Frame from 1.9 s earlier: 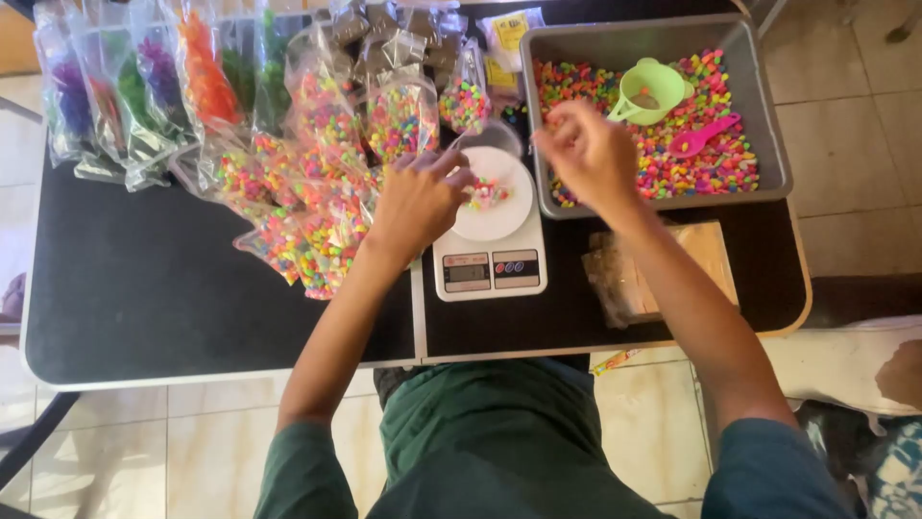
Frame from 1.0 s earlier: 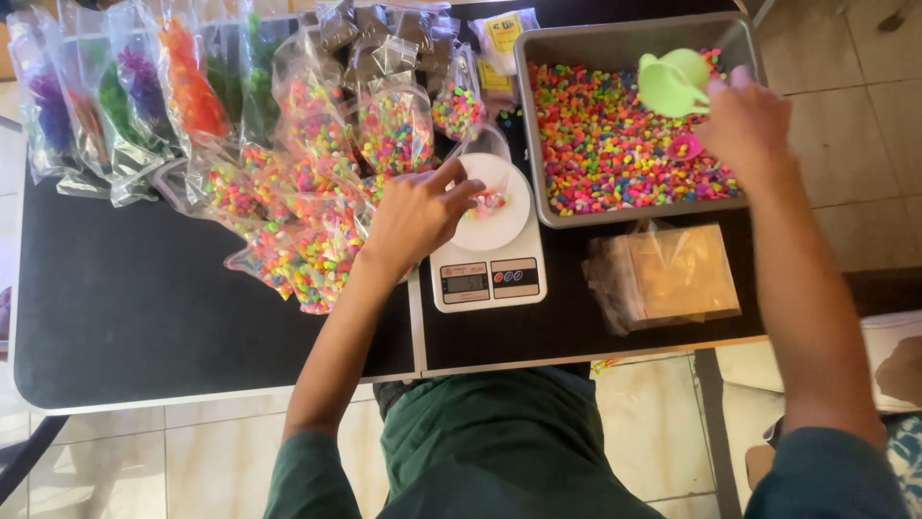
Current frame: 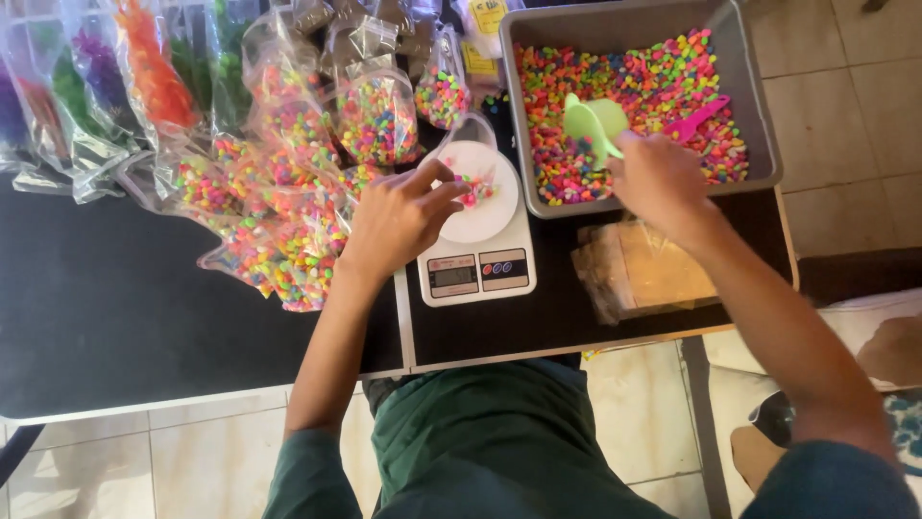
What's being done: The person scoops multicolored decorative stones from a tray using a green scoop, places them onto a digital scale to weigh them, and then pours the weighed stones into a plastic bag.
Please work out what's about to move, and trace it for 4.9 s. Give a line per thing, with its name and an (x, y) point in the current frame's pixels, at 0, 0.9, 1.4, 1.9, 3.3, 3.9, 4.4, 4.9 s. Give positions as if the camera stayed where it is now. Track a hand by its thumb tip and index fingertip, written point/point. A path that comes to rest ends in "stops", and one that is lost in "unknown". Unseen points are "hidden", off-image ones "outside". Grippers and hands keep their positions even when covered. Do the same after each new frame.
green plastic strainer scoop: (594, 124) (594, 136) (641, 132) (538, 110) (485, 110) (476, 118) (687, 39) (644, 94)
left hand: (463, 200)/(461, 194) (461, 197)/(459, 195) (454, 187)/(452, 189) (481, 198)/(481, 175) (478, 185)/(490, 180) (480, 186)/(489, 181) (472, 188)/(489, 173) (478, 188)/(487, 185)
right hand: (613, 180)/(619, 162) (625, 182)/(626, 174) (667, 168)/(681, 178) (563, 177)/(559, 167) (512, 169)/(516, 163) (512, 166)/(514, 167) (691, 82)/(712, 83) (644, 142)/(663, 144)

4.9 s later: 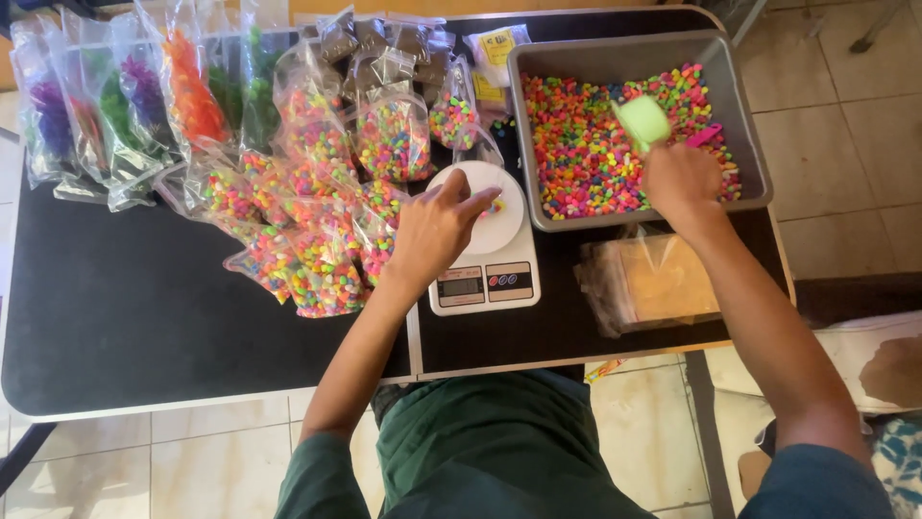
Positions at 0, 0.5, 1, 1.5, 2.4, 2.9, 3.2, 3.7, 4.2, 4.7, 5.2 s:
green plastic strainer scoop: (641, 121) (611, 156) (633, 128) (581, 114) (495, 126) (539, 88) (641, 88) (606, 118) (619, 159) (650, 117) (567, 112)
right hand: (642, 165)/(660, 168) (619, 208)/(630, 213) (650, 167)/(655, 183) (599, 159)/(597, 184) (517, 172)/(531, 175) (555, 138)/(561, 135) (643, 122)/(658, 132) (622, 160)/(636, 169) (646, 191)/(670, 205) (666, 157)/(698, 187) (579, 163)/(580, 187)

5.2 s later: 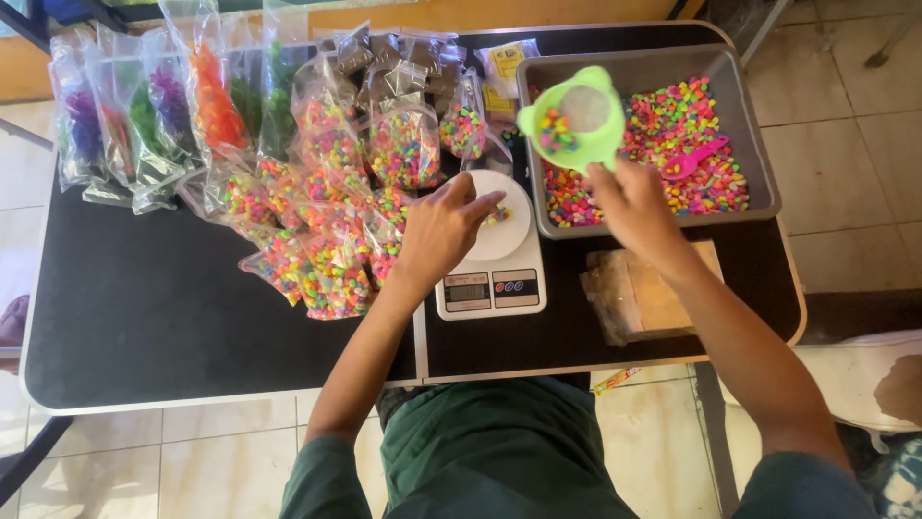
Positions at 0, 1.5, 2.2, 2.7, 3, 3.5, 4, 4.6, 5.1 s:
green plastic strainer scoop: (575, 121) (530, 109) (583, 126) (610, 176) (621, 180) (635, 139) (529, 125) (502, 131) (498, 134)
left hand: (496, 205)/(500, 203) (494, 206)/(500, 199) (505, 216)/(501, 181) (505, 216)/(502, 182) (510, 222)/(505, 181) (505, 213)/(508, 185) stops
right hand: (586, 171)/(587, 195) (550, 162)/(555, 159) (605, 175)/(613, 176) (639, 215)/(653, 222) (648, 222)/(666, 230) (647, 175)/(650, 199) (541, 178)/(542, 190) (518, 177)/(532, 176) (526, 173)/(538, 180)

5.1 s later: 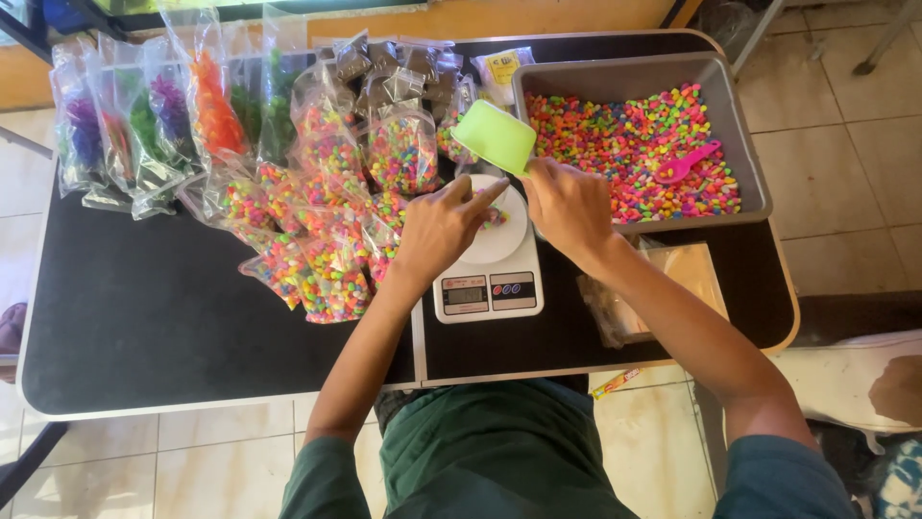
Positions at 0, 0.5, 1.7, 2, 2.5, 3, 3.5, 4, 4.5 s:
green plastic strainer scoop: (494, 137) (650, 117) (610, 126) (609, 125) (608, 126) (608, 128) (596, 136) (626, 84) (555, 89)
small clear plastic bag partly filled with stones: (486, 200) (474, 199) (471, 185) (471, 189) stops
left hand: (496, 211)/(507, 187) (488, 255)/(437, 158) (483, 225)/(463, 152) (484, 222)/(473, 154) (473, 219)/(451, 145) (477, 225)/(402, 153) (560, 365)/(560, 350) (558, 354)/(563, 325) (558, 354)/(564, 327)
right hand: (522, 174)/(533, 181) (638, 158)/(638, 174) (605, 165)/(620, 166) (603, 164)/(618, 166) (605, 164)/(618, 170) (605, 166)/(619, 176) (605, 166)/(613, 187) (624, 113)/(636, 124) (580, 116)/(584, 58)

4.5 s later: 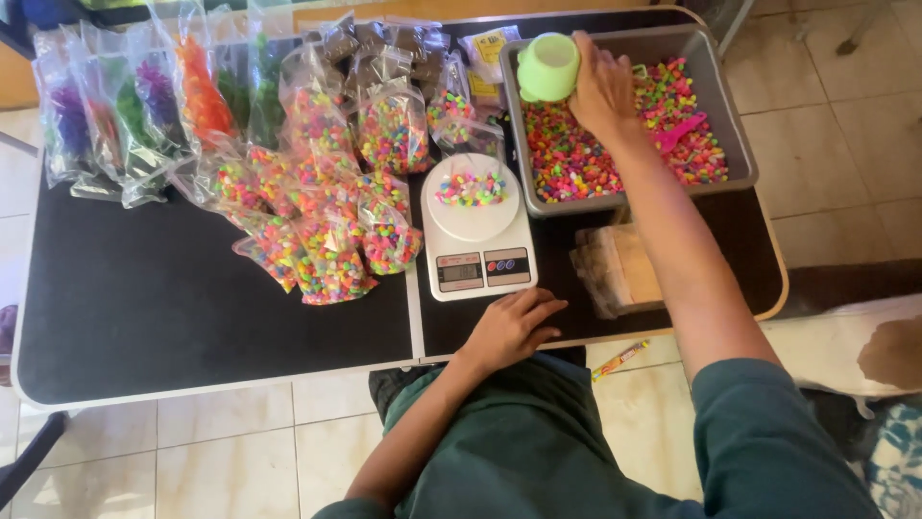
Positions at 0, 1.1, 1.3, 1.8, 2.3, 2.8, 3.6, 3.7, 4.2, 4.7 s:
green plastic strainer scoop: (547, 68) (565, 94) (584, 110) (621, 142) (649, 107) (561, 94) (486, 113) (487, 114) (490, 113) (483, 126)
left hand: (559, 330)/(564, 302) (562, 329)/(567, 308) (562, 328)/(567, 308) (566, 330)/(567, 310) (532, 283)/(533, 261) (476, 181)/(477, 166) (496, 173)/(483, 173) (484, 169)/(489, 169) stops
right hand: (573, 95)/(575, 35) (582, 117)/(588, 83) (598, 133)/(611, 85) (635, 176)/(652, 121) (647, 135)/(636, 134) (552, 122)/(562, 123) (488, 143)/(505, 111) (490, 142)/(506, 106) (495, 143)/(511, 100) (511, 154)/(507, 104)

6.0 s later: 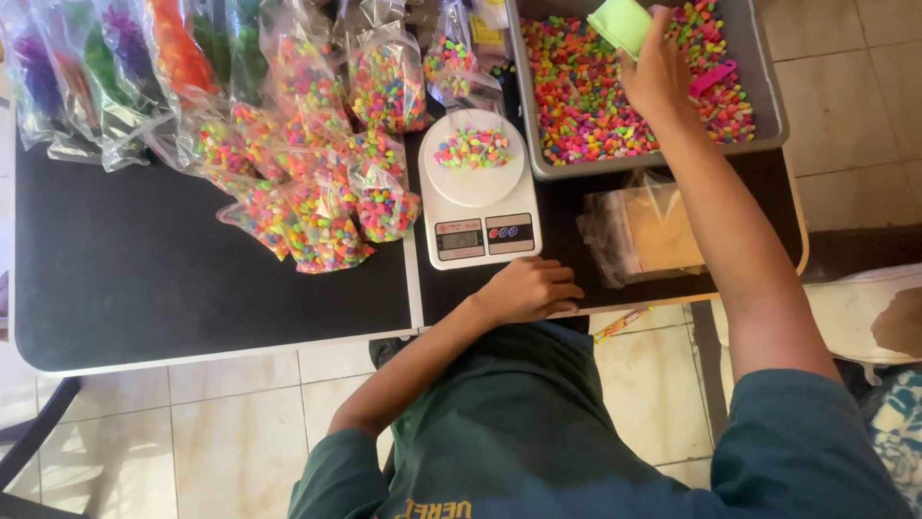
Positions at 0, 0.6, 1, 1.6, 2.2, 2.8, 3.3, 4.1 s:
green plastic strainer scoop: (621, 24) (580, 15) (571, 25) (612, 92) (630, 92) (573, 61) (610, 43) (510, 50)
left hand: (581, 308)/(578, 295) (561, 239)/(592, 216) (547, 188)/(578, 166) (540, 184)/(571, 165) (540, 185)/(573, 171) (543, 181)/(574, 169) (542, 176)/(549, 155) (470, 124)/(475, 126)
right hand: (620, 50)/(648, 12) (598, 44)/outside (583, 53)/(600, 2) (635, 123)/(632, 72) (651, 123)/(672, 81) (581, 89)/(598, 76) (617, 69)/(637, 26) (511, 97)/(514, 37)

